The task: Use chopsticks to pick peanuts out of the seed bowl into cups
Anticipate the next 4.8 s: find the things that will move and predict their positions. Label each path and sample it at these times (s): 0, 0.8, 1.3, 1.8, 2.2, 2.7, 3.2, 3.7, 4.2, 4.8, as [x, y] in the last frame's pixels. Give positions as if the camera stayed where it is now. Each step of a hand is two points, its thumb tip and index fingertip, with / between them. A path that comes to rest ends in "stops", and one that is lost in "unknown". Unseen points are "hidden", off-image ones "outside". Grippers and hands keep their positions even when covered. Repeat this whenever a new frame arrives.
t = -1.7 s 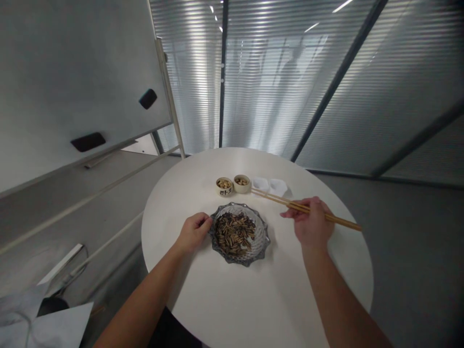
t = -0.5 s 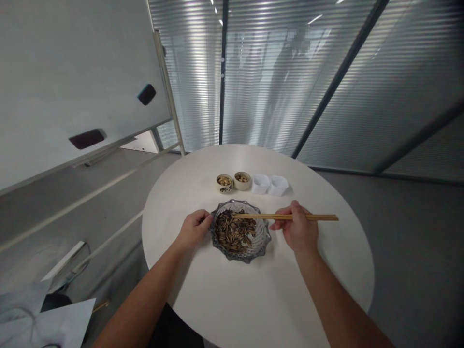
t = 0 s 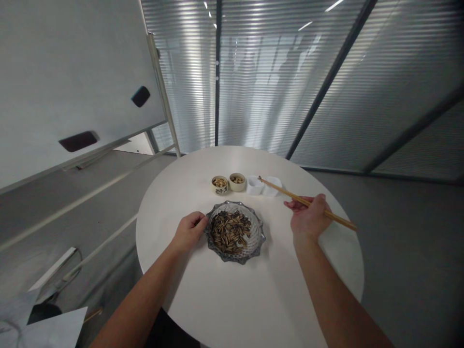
pair of wooden chopsticks: [307, 203] [296, 207] [274, 222] [272, 226] [276, 226] [292, 208] [294, 199] [301, 206] [278, 218] [274, 219]
right hand: [322, 192]/[304, 200] [309, 194]/[289, 203] [273, 208]/[264, 222] [265, 216]/[262, 225] [268, 212]/[265, 226] [302, 193]/[292, 204] [303, 188]/[292, 194] [307, 196]/[300, 203] [276, 204]/[270, 216] [273, 204]/[268, 217]

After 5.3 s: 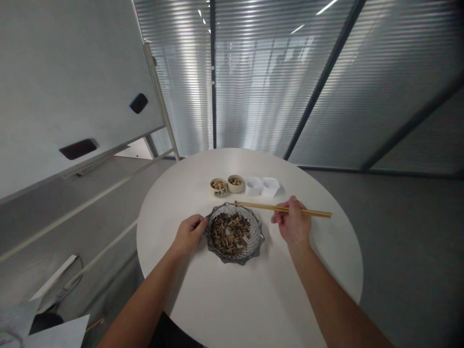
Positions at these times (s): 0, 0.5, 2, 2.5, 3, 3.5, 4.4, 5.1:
pair of wooden chopsticks: [284, 209] [298, 200] [273, 223] [268, 221] [270, 219] [280, 211] [295, 199] [276, 217]
right hand: [293, 195]/[284, 207] [308, 189]/[296, 195] [264, 218]/[267, 223] [261, 216]/[262, 222] [267, 206]/[263, 220] [284, 197]/[279, 207] [304, 189]/[294, 196] [273, 203]/[269, 216]

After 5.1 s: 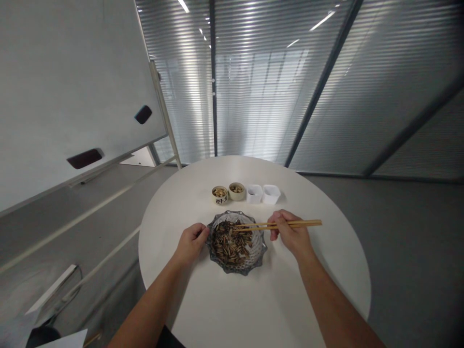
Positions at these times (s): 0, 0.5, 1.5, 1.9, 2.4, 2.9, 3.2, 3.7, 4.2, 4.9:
pair of wooden chopsticks: [278, 225] [281, 225] [292, 208] [296, 211] [277, 226] [271, 229] [273, 229] [275, 223] [294, 209] [290, 205]
right hand: [274, 212]/[270, 225] [281, 210]/[274, 224] [299, 198]/[287, 204] [306, 201]/[292, 207] [273, 214]/[271, 225] [266, 218]/[263, 229] [267, 217]/[264, 229] [278, 209]/[271, 221] [305, 198]/[292, 205] [293, 196]/[286, 202]

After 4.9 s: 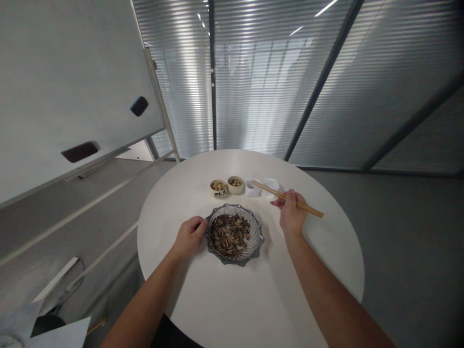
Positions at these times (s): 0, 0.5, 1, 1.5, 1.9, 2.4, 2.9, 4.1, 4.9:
pair of wooden chopsticks: [289, 198] [296, 202] [283, 218] [281, 215] [298, 202] [291, 199] [294, 204] [264, 224] [277, 212]
right hand: [292, 189]/[284, 195] [302, 192]/[293, 199] [279, 205]/[273, 217] [283, 200]/[276, 213] [314, 190]/[300, 201] [298, 189]/[289, 195] [295, 195]/[291, 201] [258, 214]/[255, 223] [282, 198]/[276, 208]

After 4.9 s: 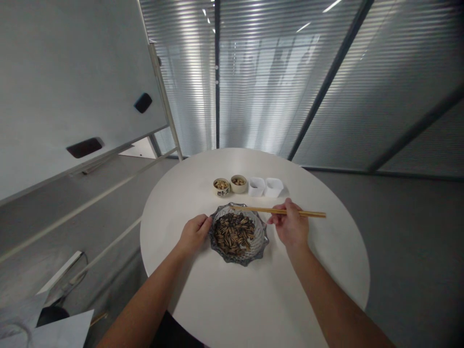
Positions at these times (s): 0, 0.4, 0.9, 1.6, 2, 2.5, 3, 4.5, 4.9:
pair of wooden chopsticks: [283, 212] [305, 200] [300, 200] [270, 223] [268, 222] [270, 219] [279, 211] [269, 223] [266, 222]
right hand: [288, 198]/[281, 208] [317, 190]/[304, 198] [307, 190]/[297, 197] [270, 211]/[262, 221] [265, 210]/[259, 221] [273, 203]/[264, 216] [288, 198]/[283, 209] [270, 209]/[262, 220] [266, 209]/[259, 220]

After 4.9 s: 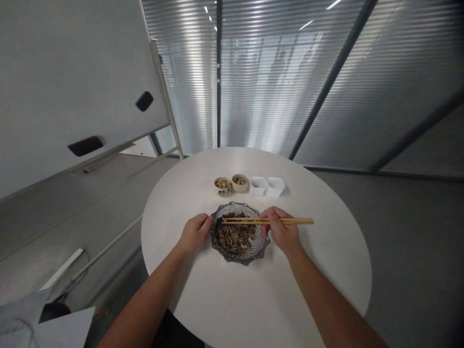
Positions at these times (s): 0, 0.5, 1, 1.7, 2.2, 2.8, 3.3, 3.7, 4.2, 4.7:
pair of wooden chopsticks: [268, 221] [271, 220] [297, 206] [297, 199] [282, 215] [269, 226] [272, 225] [268, 225] [266, 225] [272, 221]
right hand: [268, 209]/[260, 220] [273, 205]/[265, 218] [308, 195]/[298, 205] [299, 188]/[291, 195] [279, 207]/[274, 213] [261, 220]/[263, 227] [265, 215]/[264, 225] [260, 219]/[260, 224] [262, 216]/[259, 225] [271, 207]/[266, 219]

